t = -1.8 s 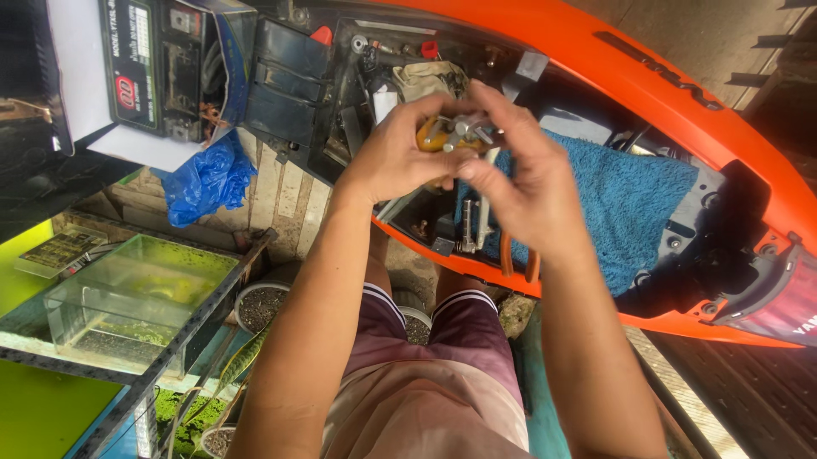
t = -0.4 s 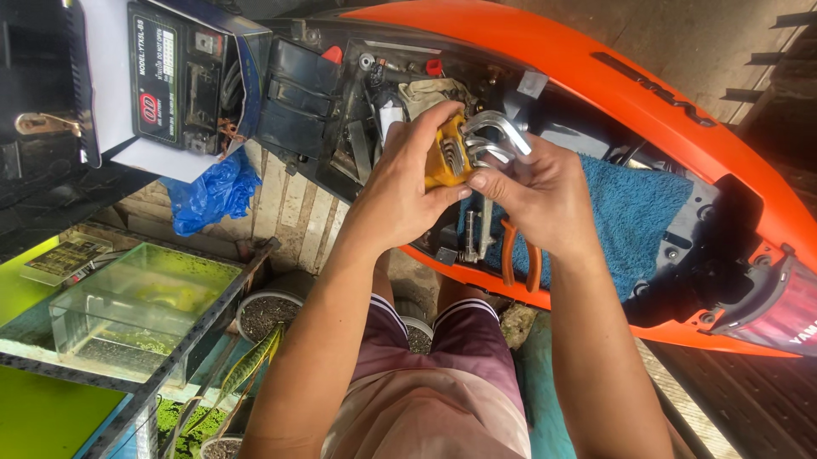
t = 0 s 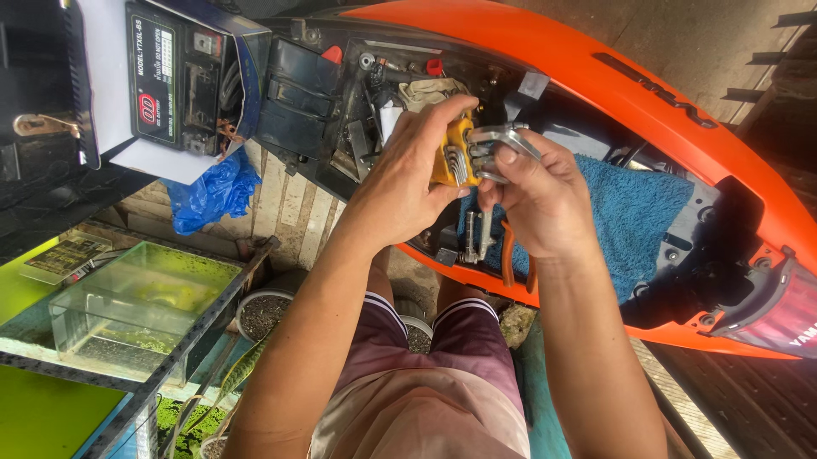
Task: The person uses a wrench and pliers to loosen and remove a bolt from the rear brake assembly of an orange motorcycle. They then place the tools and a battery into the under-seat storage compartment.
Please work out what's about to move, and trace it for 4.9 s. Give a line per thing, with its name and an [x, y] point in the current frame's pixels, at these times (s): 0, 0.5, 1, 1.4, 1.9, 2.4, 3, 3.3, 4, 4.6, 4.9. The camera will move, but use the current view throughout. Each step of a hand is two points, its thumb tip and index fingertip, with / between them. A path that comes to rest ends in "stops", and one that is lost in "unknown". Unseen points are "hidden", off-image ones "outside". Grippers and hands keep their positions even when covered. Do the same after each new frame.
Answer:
hex key set in yellow holder: [462, 156] [451, 179] [459, 189] [453, 172] [442, 164] [439, 177] [410, 126] [397, 120] [326, 166] [455, 160] [454, 168]
left hand: [463, 196]/[469, 99] [451, 207]/[448, 155] [450, 216]/[451, 166] [457, 200]/[446, 140] [458, 193]/[439, 136] [447, 196]/[433, 145] [450, 146]/[406, 99] [435, 132]/[385, 68] [358, 167]/[310, 125] [388, 140]/[377, 122] [405, 157]/[372, 136]
right hand: [505, 152]/[491, 147] [491, 190]/[482, 174] [480, 215]/[484, 210] [479, 187]/[485, 189] [484, 147]/[496, 182] [456, 190]/[483, 191] [566, 124]/[558, 128] [477, 187]/[474, 163] [398, 139]/[417, 127] [427, 177]/[448, 154] [431, 184]/[450, 163]

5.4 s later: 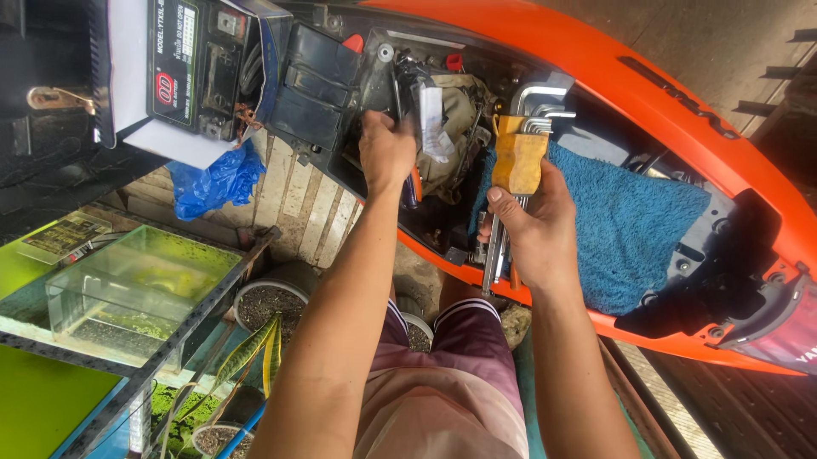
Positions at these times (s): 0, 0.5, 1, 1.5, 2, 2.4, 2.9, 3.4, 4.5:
hex key set in yellow holder: [516, 170] [543, 173] [492, 173] [431, 140] stops
folded white paper receipt: [433, 124] [433, 124] [424, 130] [377, 155] [398, 164] [441, 149] [431, 157] [439, 164] [464, 176]
screwdriver with orange and blue handle: [410, 159] [411, 120] [415, 111] [328, 179] [346, 196] [343, 194] [352, 214] [349, 250] [358, 248]
left hand: [408, 120]/[388, 120] [417, 116]/[416, 106] [413, 118]/[407, 105] [391, 141]/[376, 126] [402, 148]/[405, 145] [419, 166]/[413, 164] [411, 160]/[398, 172] [406, 163]/[408, 168] [407, 159]/[406, 154]
right hand: [491, 187]/[516, 158] [514, 187]/[536, 158] [472, 201]/[496, 164] [432, 188]/[452, 146] [414, 200]/[424, 175] [463, 180]/[462, 177] [450, 171]/[455, 155] [471, 188]/[481, 158] [510, 165]/[502, 149]

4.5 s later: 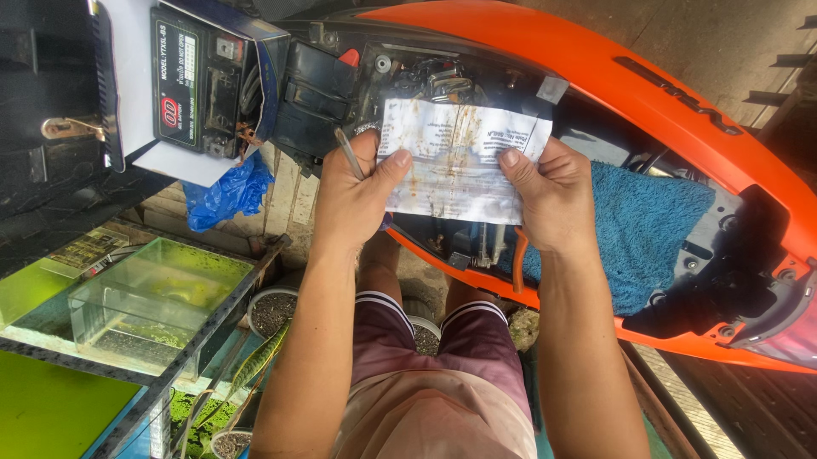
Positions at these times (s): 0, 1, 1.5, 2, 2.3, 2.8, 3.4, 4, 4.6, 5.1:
hex key set in yellow holder: [451, 89] [451, 89] [451, 89] [451, 89] [451, 89] [451, 89] [451, 89] [437, 100] [446, 106] [464, 103]
folded white paper receipt: [460, 161] [486, 208] [459, 207] [453, 209] [426, 155] [407, 116] [403, 91] stops
screwdriver with orange and blue handle: [361, 176] [349, 216] [416, 192] [409, 229] [384, 187] [345, 201] [400, 148] [411, 146] [426, 142] [429, 168]
small coiled black cord: [407, 82] [407, 82] [407, 82] [407, 82] [407, 82] [407, 82] [407, 82] [407, 82] [407, 82] [416, 44]
left hand: [409, 153]/[409, 150] [393, 213]/[409, 215] [461, 205]/[440, 207] [439, 234]/[435, 223] [415, 188]/[408, 181] [369, 185]/[363, 172] [408, 125]/[405, 112] [421, 138]/[405, 116] [423, 132]/[419, 113] [430, 82]/[437, 68]
right hand: [503, 156]/[496, 143] [545, 186]/[548, 200] [531, 153]/[510, 121] [466, 154]/[482, 170] [423, 149]/[431, 124] [403, 131]/[428, 97] [445, 160]/[457, 141] [444, 163]/[463, 126] [440, 144]/[468, 122] [462, 153]/[490, 125]

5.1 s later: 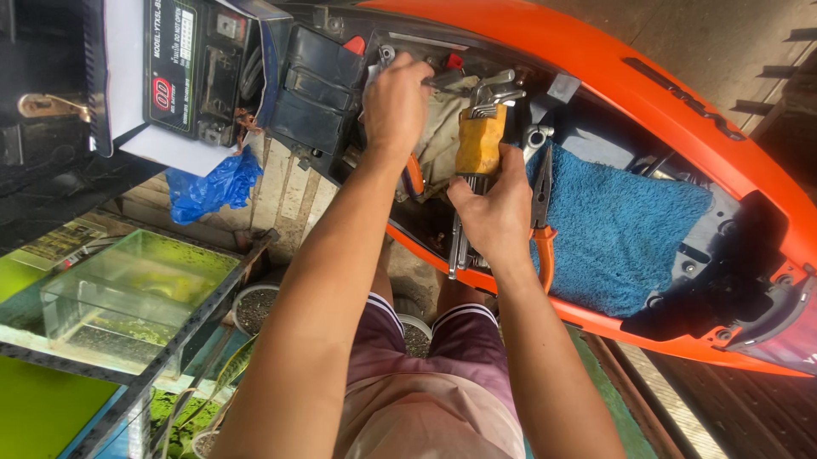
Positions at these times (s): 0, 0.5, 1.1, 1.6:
hex key set in yellow holder: [477, 153] [457, 171] [367, 225] [265, 344]
small coiled black cord: [428, 82] [314, 190] outside outside
left hand: [422, 83]/[430, 67] [361, 137]/[363, 113] [298, 270]/[313, 261] [198, 379]/[188, 362]
right hand: [457, 178]/[489, 147] [443, 198]/[469, 163] [400, 231]/[404, 202] [202, 397]/[190, 373]

